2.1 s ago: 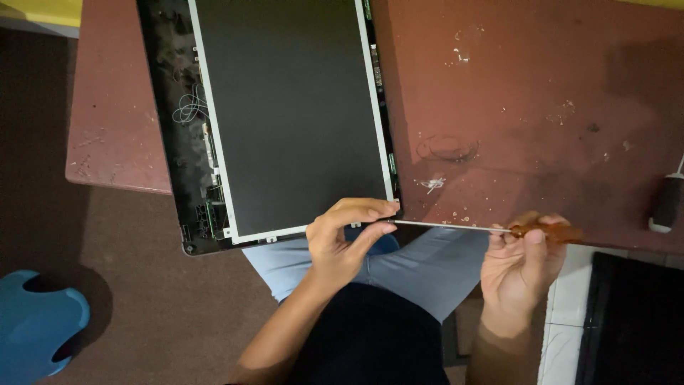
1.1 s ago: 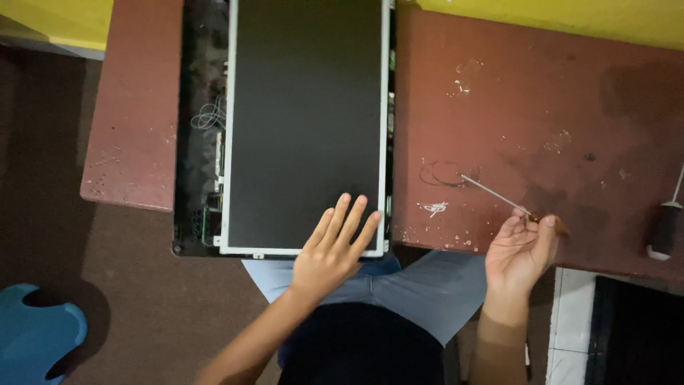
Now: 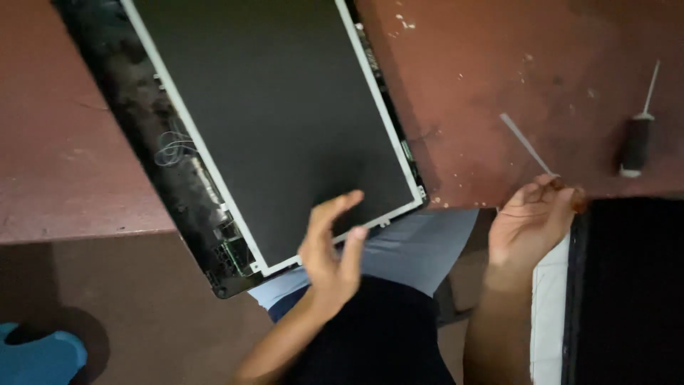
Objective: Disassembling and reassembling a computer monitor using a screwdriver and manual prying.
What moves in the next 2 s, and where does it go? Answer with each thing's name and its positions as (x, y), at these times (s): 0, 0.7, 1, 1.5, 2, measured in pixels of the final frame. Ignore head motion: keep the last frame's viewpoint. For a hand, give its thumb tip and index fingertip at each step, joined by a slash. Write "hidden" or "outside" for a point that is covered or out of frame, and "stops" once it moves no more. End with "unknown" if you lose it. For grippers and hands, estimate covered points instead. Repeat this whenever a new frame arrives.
black Axioo monitor: (251, 112) (228, 76) stops
orange-handled screwdriver: (547, 169) (482, 222) (539, 193) (614, 106) (609, 105)
left hand: (360, 226)/(346, 202) (448, 200)/(450, 191) (463, 169)/(468, 165) (532, 72)/(539, 72) (549, 73)/(554, 71)
right hand: (569, 192)/(571, 187) (514, 230)/(530, 215) (564, 220)/(589, 219) (599, 139)/(613, 138) (594, 139)/(608, 141)

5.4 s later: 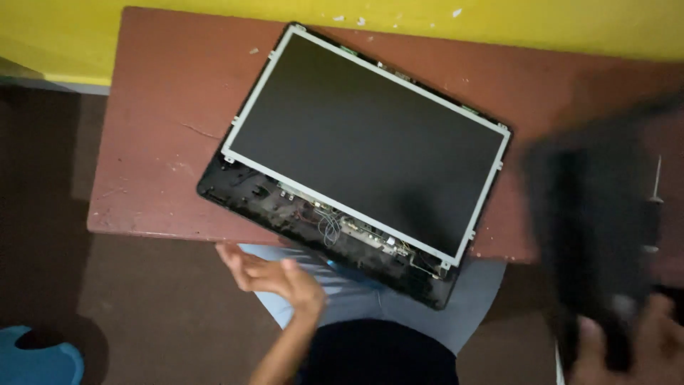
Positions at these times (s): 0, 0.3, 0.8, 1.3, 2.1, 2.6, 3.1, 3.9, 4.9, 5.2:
black Axioo front bezel frame: (631, 225) (432, 152) (354, 136) (358, 143) (357, 157) (358, 157) (362, 158) (363, 160) (358, 161) (367, 153)
left hand: (289, 258)/(240, 257) (226, 241)/(219, 190) (192, 221)/(178, 207) (208, 195)/(176, 193) (195, 187)/(193, 180) (196, 188)/(193, 180) (195, 184)/(190, 173) (220, 235)/(212, 212) (253, 196)/(225, 177) (258, 194)/(223, 177)
right hand: (562, 307)/(627, 278) (396, 263)/(406, 224) (371, 290)/(373, 231) (398, 290)/(400, 250) (386, 290)/(391, 249) (380, 292)/(390, 251) (376, 291)/(388, 249) (420, 276)/(432, 226) (511, 214)/(531, 179) (520, 221)/(520, 196)

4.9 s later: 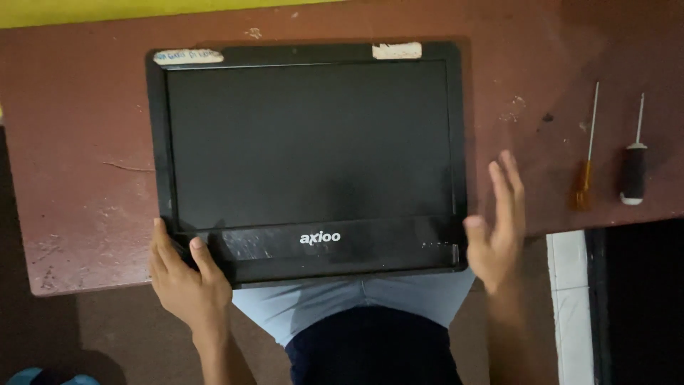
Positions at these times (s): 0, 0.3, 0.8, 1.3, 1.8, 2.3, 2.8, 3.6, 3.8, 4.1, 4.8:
left hand: (191, 240)/(157, 222) (196, 237)/(155, 222) (196, 238)/(154, 223) (150, 236)/(154, 224) (146, 230)/(144, 199) (167, 226)/(156, 203) (170, 228)/(155, 204) (175, 224)/(172, 208) (174, 223)/(171, 205) (174, 223)/(169, 204) (158, 204)/(151, 192)
right hand: (477, 212)/(496, 167) (491, 210)/(490, 177) (497, 210)/(495, 191) (501, 206)/(501, 190) (487, 194)/(487, 181) (477, 168)/(491, 137) (450, 163)/(484, 120) (391, 221)/(433, 150) (389, 212)/(427, 144) (420, 184)/(460, 108) (424, 147)/(464, 100)

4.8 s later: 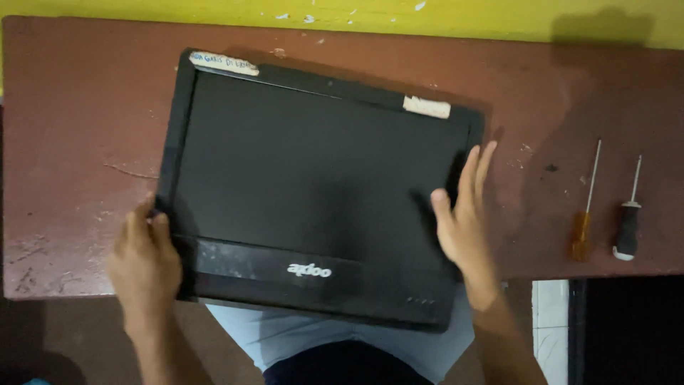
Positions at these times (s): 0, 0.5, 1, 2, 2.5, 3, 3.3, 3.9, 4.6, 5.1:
black Axioo monitor: (318, 187) (313, 195) (294, 199) (292, 195) (309, 190) (315, 184) (317, 184) (319, 187) (331, 189) (317, 195)
black Axioo front bezel frame: (318, 187) (313, 195) (294, 199) (292, 195) (309, 190) (315, 184) (317, 184) (319, 187) (331, 189) (317, 195)
left hand: (157, 217)/(151, 203) (146, 184)/(142, 171) (112, 185)/(99, 184) (188, 197)/(172, 153) (197, 161)/(211, 119) (213, 124)/(239, 88) (211, 124)/(242, 91) (218, 123)/(226, 82) (246, 265)/(193, 236) (160, 159)/(129, 129)
right hand: (437, 190)/(479, 148) (455, 154)/(515, 106) (455, 176)/(468, 148) (436, 261)/(486, 194) (417, 259)/(445, 206) (379, 230)/(439, 162) (387, 211)/(437, 156) (395, 139)/(448, 91) (426, 183)/(468, 156) (446, 259)/(523, 222)

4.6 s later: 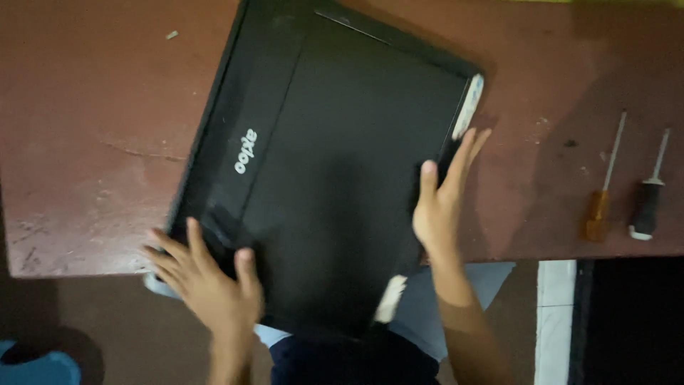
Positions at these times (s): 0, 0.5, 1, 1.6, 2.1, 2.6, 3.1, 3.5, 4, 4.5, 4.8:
black Axioo monitor: (326, 171) (316, 177) (325, 175) (315, 177) (298, 174) (301, 169) (296, 173) (288, 176) (287, 172) (277, 171) (270, 173)
black Axioo front bezel frame: (326, 171) (316, 177) (325, 175) (315, 177) (298, 174) (301, 169) (296, 173) (288, 176) (287, 172) (277, 171) (270, 173)
left hand: (239, 251)/(183, 222) (143, 141)/(108, 108) (149, 138)/(126, 103) (150, 103)/(144, 66) (189, 72)/(169, 36) (189, 71)/(169, 36) (187, 74)/(167, 39) (188, 75)/(169, 41) (191, 74)/(167, 39) (193, 76)/(164, 39) (86, 74)/(37, 33)
right hand: (428, 164)/(474, 134) (447, 244)/(532, 205) (452, 217)/(520, 167) (447, 187)/(499, 142) (458, 249)/(528, 182) (430, 163)/(495, 106) (433, 89)/(496, 31) (392, 77)/(426, 17) (316, 79)/(339, 8) (244, 73)/outside (161, 31)/outside

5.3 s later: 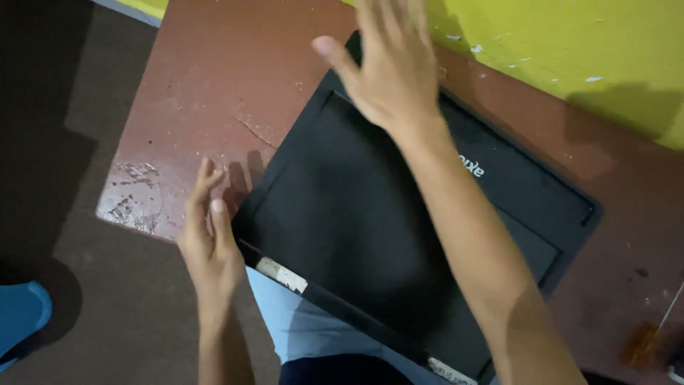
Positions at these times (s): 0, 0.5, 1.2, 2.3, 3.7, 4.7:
black Axioo monitor: (411, 214) (409, 211) (406, 222) (474, 138) (473, 173) (449, 182)
black Axioo front bezel frame: (411, 214) (409, 211) (406, 222) (485, 116) hidden hidden
left hand: (218, 199)/(223, 172) (225, 247)/(237, 200) (268, 288)/(260, 228) (315, 131)/(295, 18) (354, 107)/(337, 136) (323, 107)/(324, 117)
right hand: (318, 47)/outside (422, 187)/(425, 119) (540, 338)/(512, 315) (659, 249)/(653, 215) outside/(657, 196) (501, 327)/(591, 269)

